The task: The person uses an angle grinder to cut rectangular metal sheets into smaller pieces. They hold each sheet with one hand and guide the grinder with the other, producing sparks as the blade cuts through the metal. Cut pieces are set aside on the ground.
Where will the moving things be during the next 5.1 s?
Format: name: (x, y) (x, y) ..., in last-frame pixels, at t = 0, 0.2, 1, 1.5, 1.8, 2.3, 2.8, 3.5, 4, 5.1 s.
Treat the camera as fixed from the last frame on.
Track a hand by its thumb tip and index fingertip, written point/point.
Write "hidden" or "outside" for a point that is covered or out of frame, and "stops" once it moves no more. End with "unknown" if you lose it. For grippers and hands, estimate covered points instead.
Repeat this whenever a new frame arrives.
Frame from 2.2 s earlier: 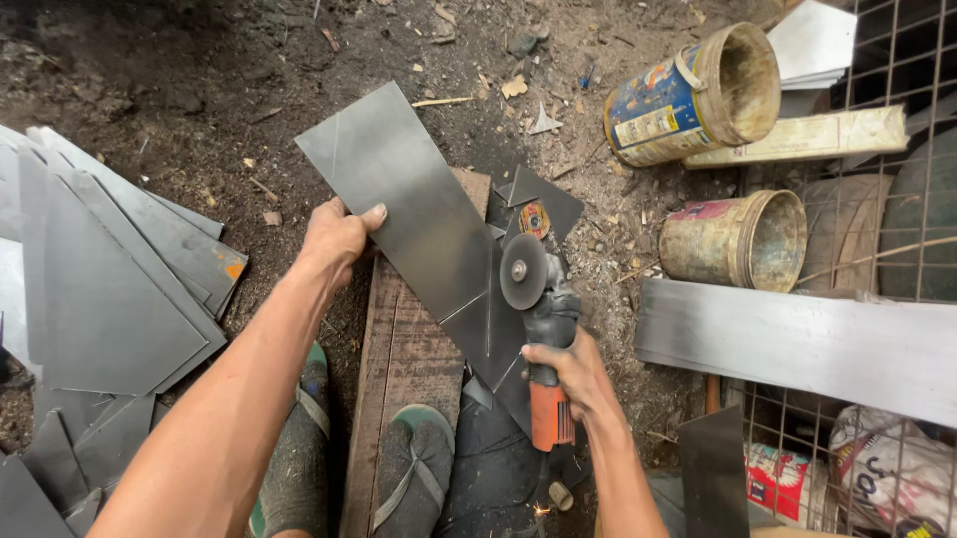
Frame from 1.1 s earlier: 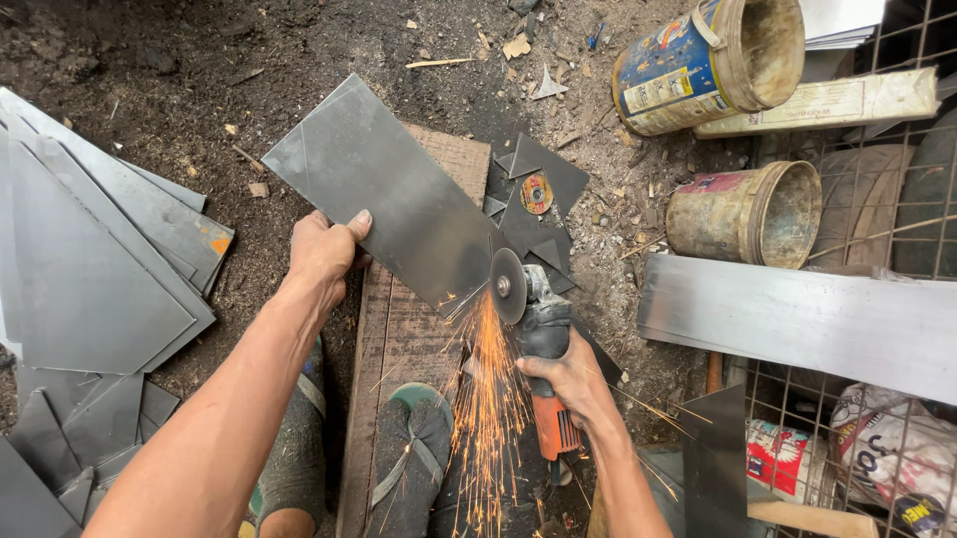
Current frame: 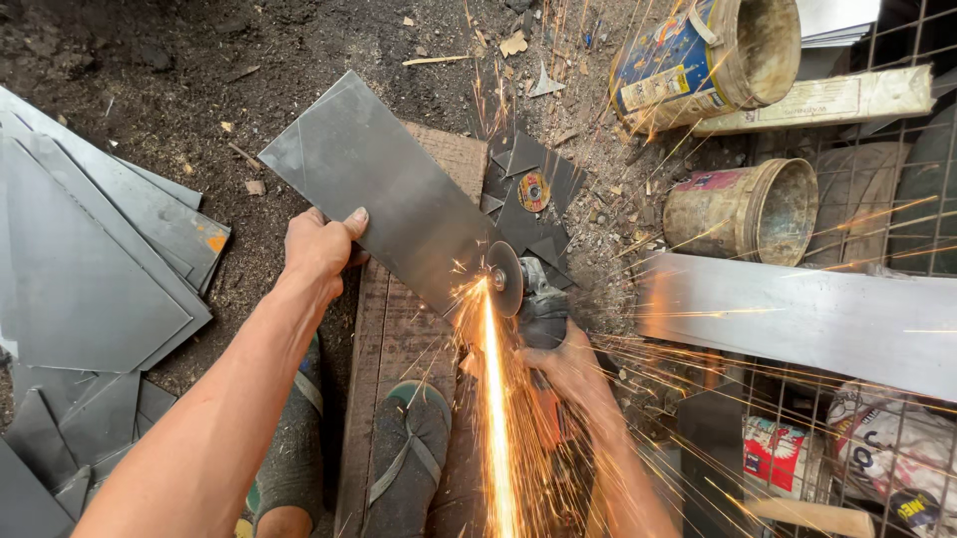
orange and black angle grinder: (541, 336) (541, 334) (540, 321) (541, 312) (541, 306) (542, 300) (539, 293) (538, 281) (540, 311) (541, 326)
right hand: (518, 357)/(534, 322) (522, 353)/(538, 317) (514, 346)/(537, 308) (516, 334)/(535, 299) (518, 331)/(532, 300) (521, 325)/(532, 304) (514, 317)/(529, 284) (514, 306)/(526, 280) (515, 337)/(529, 299) (517, 345)/(528, 326)

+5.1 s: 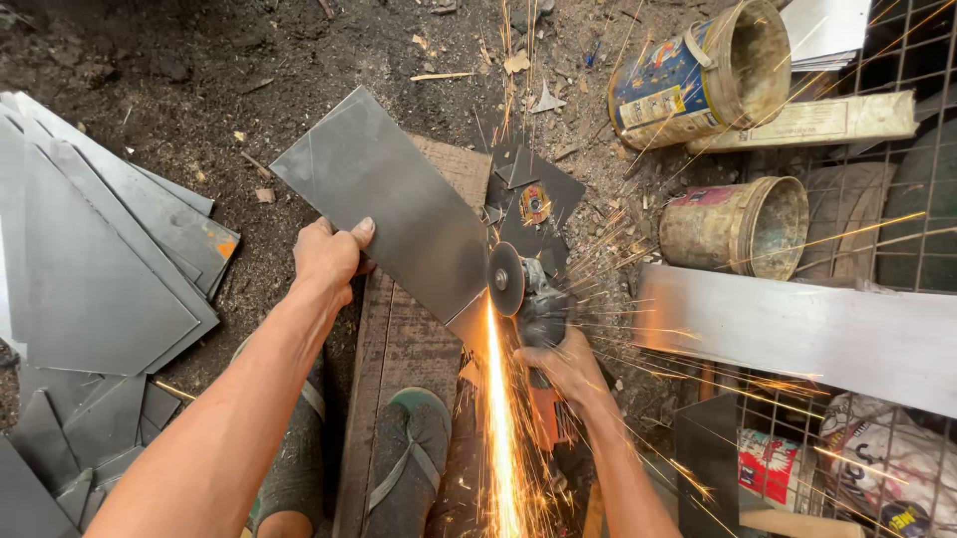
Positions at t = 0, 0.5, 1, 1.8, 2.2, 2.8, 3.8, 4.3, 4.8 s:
orange and black angle grinder: (541, 336) (541, 334) (542, 332) (539, 325) (540, 314) stops
right hand: (518, 355)/(529, 336) (520, 353)/(526, 324) (519, 353)/(532, 324) (521, 349)/(528, 329) (519, 333)/(529, 312) (518, 337)/(528, 309) (514, 324)/(523, 314) stops

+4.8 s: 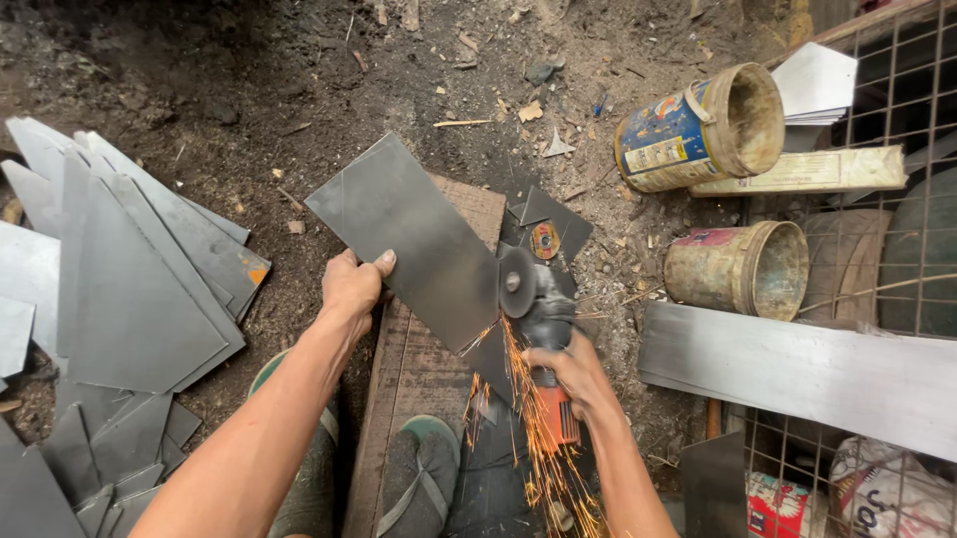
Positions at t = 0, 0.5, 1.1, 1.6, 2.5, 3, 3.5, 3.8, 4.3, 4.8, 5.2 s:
orange and black angle grinder: (547, 338) (625, 440) (606, 488) (591, 469) (564, 431) (560, 447) (556, 449) (552, 445) (549, 443) stops
wide metal sheet with tapered end: (410, 241) (248, 164) (254, 174) stops
narrow dark scored metal sheet: hidden (554, 362) (574, 369) (517, 275) (524, 298) (529, 301) (521, 304) stops
left hand: (391, 251)/(387, 255) (279, 222)/(269, 232) (565, 318)/(563, 317) (452, 285)/(445, 279) (431, 335)/(442, 322) (437, 343)/(452, 329) (422, 365)/(457, 348) (425, 374)/(457, 348) stops
right hand: (526, 356)/(534, 336) (637, 451)/(603, 432) (609, 516)/(575, 486) (591, 492)/(561, 464) (545, 448)/(554, 420) (539, 462)/(546, 432) (536, 466)/(547, 433) (532, 464)/(541, 431) (530, 463)/(542, 428) (527, 465)/(540, 435) (524, 461)/(543, 423)

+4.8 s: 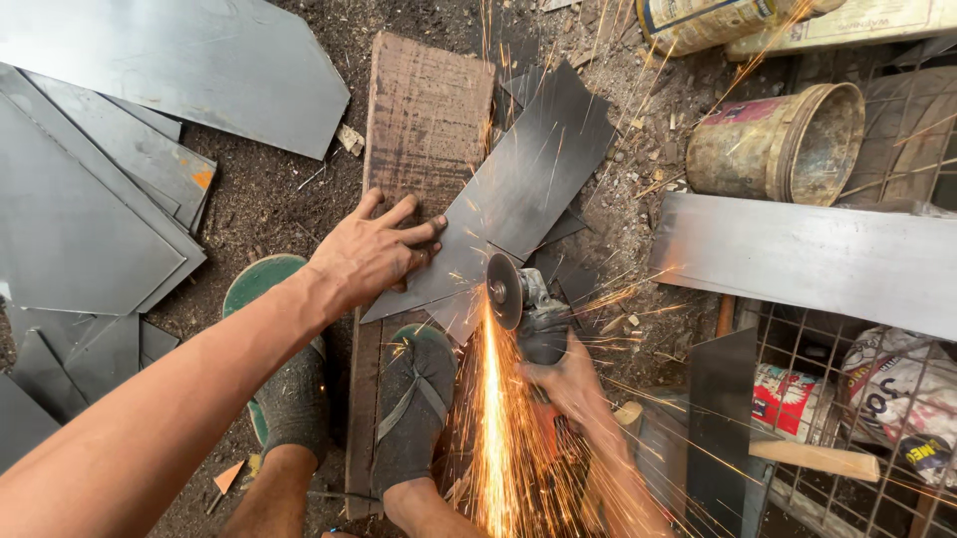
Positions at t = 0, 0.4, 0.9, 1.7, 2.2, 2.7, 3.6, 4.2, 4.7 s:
orange and black angle grinder: (541, 347) (538, 343) (538, 333) (538, 319) (538, 309) (540, 300) (541, 281) (542, 267) (544, 257)
right hand: (517, 372)/(532, 341) (513, 369)/(534, 329) (513, 358)/(545, 309) (516, 348)/(536, 307) (515, 339)/(528, 315) (514, 326)/(531, 298) (519, 308)/(536, 276) (518, 296)/(534, 264) (521, 283)/(531, 259)

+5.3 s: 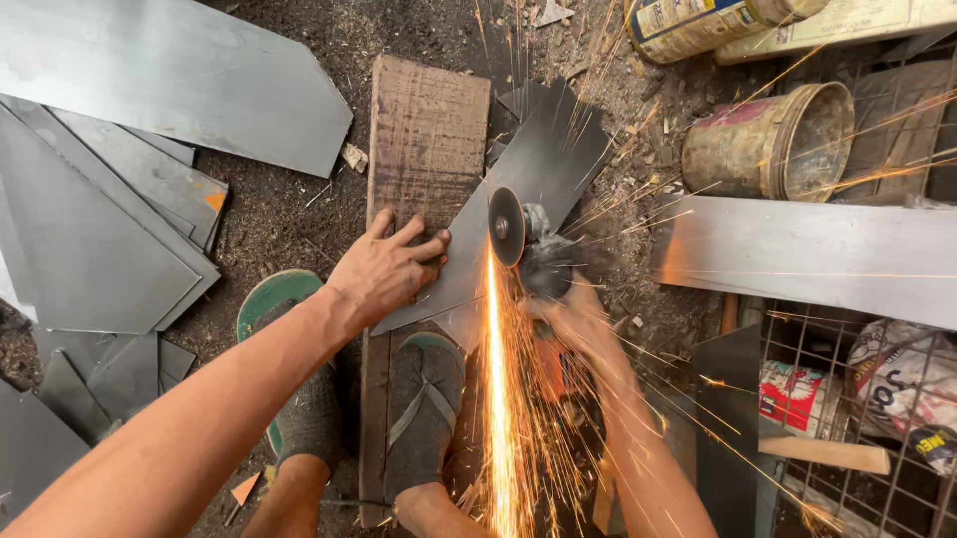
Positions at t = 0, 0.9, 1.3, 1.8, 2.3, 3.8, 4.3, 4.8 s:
orange and black angle grinder: (544, 282) (546, 332) (546, 340) (548, 341) (546, 339) (545, 343) (543, 338) (542, 330)
narrow dark scored metal sheet: (508, 197) (506, 211) stops
left hand: (409, 279)/(436, 269) (407, 289)/(421, 283) (411, 287)/(424, 282) (412, 289)/(423, 284) (414, 290)/(419, 285) (410, 293)/(409, 290) (414, 292)/(418, 288) (408, 296)/(409, 295)
right hand: (522, 311)/(534, 280) (526, 359)/(540, 328) (525, 368)/(541, 335) (522, 362)/(535, 333) (526, 370)/(542, 339) (521, 367)/(534, 333) (522, 360)/(534, 330) (519, 358)/(532, 335)

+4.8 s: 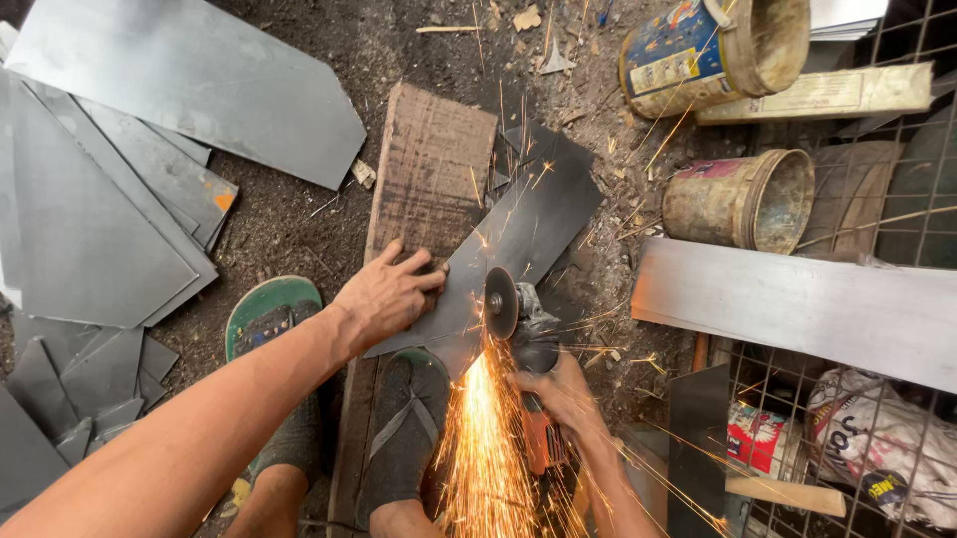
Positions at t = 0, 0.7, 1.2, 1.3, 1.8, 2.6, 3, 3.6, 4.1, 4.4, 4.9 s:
orange and black angle grinder: (534, 356) (536, 348) (538, 341) (536, 338) (535, 344) (539, 328) (537, 321) (538, 316) (537, 315) (538, 315) (575, 337)
left hand: (409, 313)/(409, 312) (410, 313)/(413, 313) (412, 312)/(415, 310) (413, 311)/(415, 310) (416, 310)/(415, 309) (413, 310)/(415, 309) (413, 310)/(413, 311) (417, 308)/(418, 308) (419, 309)/(420, 309) (416, 308)/(419, 307) (438, 319)/(434, 278)
right hand: (510, 382)/(524, 360) (512, 373)/(527, 346) (519, 369)/(529, 349) (513, 362)/(523, 337) (515, 367)/(526, 343) (515, 350)/(524, 323) (518, 347)/(532, 318) (519, 340)/(536, 314) (516, 337)/(522, 314) (517, 336)/(532, 313) (559, 350)/(560, 338)

